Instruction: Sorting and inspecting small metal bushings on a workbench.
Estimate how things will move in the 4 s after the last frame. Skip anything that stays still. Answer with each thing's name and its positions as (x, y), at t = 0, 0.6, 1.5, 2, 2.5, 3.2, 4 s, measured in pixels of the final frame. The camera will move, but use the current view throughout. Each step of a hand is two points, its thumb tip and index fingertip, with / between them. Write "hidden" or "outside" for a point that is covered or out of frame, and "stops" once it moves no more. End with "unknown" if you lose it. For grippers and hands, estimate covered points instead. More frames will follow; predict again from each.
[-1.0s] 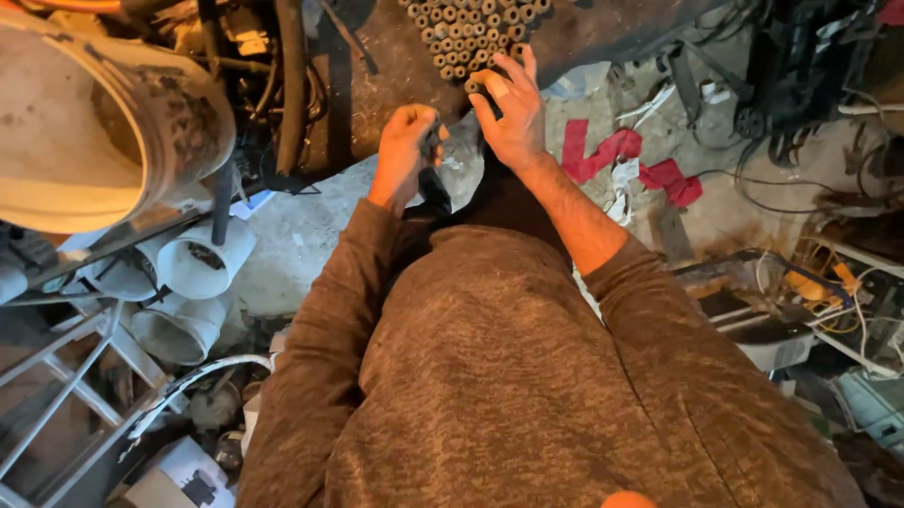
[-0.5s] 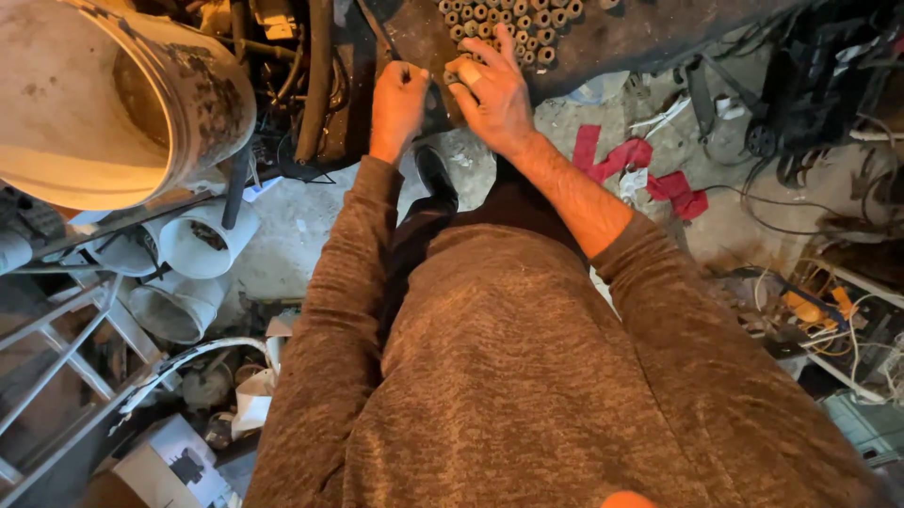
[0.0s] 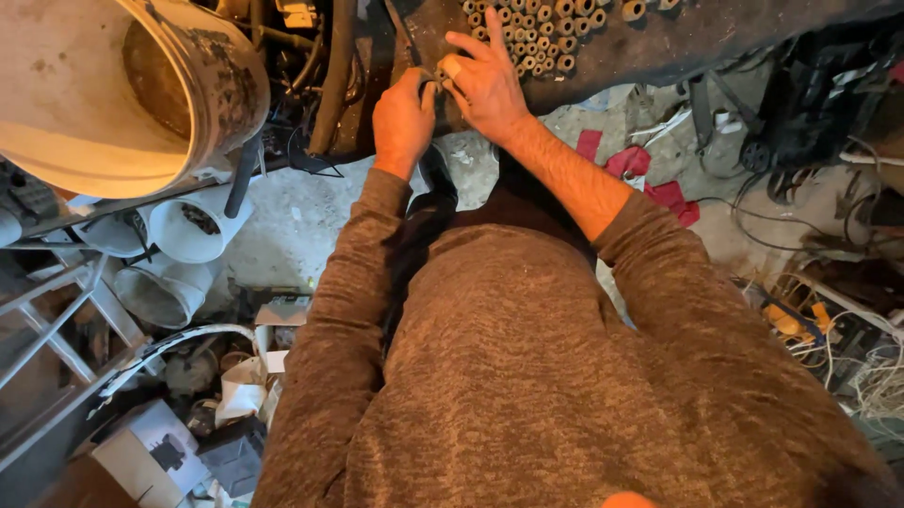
handful of small metal bushings: hidden (420, 121) (400, 117) (402, 116) (388, 111) (405, 109) (409, 97)
small metal bushing: (441, 76) (415, 100) hidden hidden hidden hidden hidden
left hand: (432, 83)/(424, 77) (374, 68)/(442, 71) (398, 71)/(423, 81) (401, 72)/(424, 84) (367, 73)/(408, 71) (399, 68)/(420, 72) (381, 54)/(422, 58)
right hand: (453, 83)/(450, 72) (428, 110)/(426, 84) (424, 82)/(417, 55) (420, 89)/(413, 63) (428, 64)/(427, 44) (423, 79)/(423, 60) (420, 81)/(413, 60)

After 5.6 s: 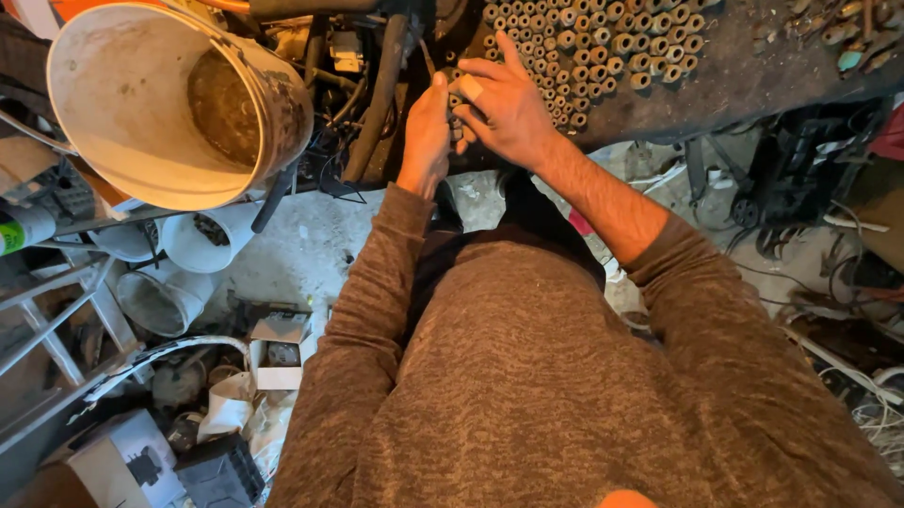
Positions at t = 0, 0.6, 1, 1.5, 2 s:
left hand: (436, 77)/(465, 90) (441, 119)/(454, 118) (450, 101)/(434, 67) (475, 93)/(467, 67) (441, 119)/(434, 94)

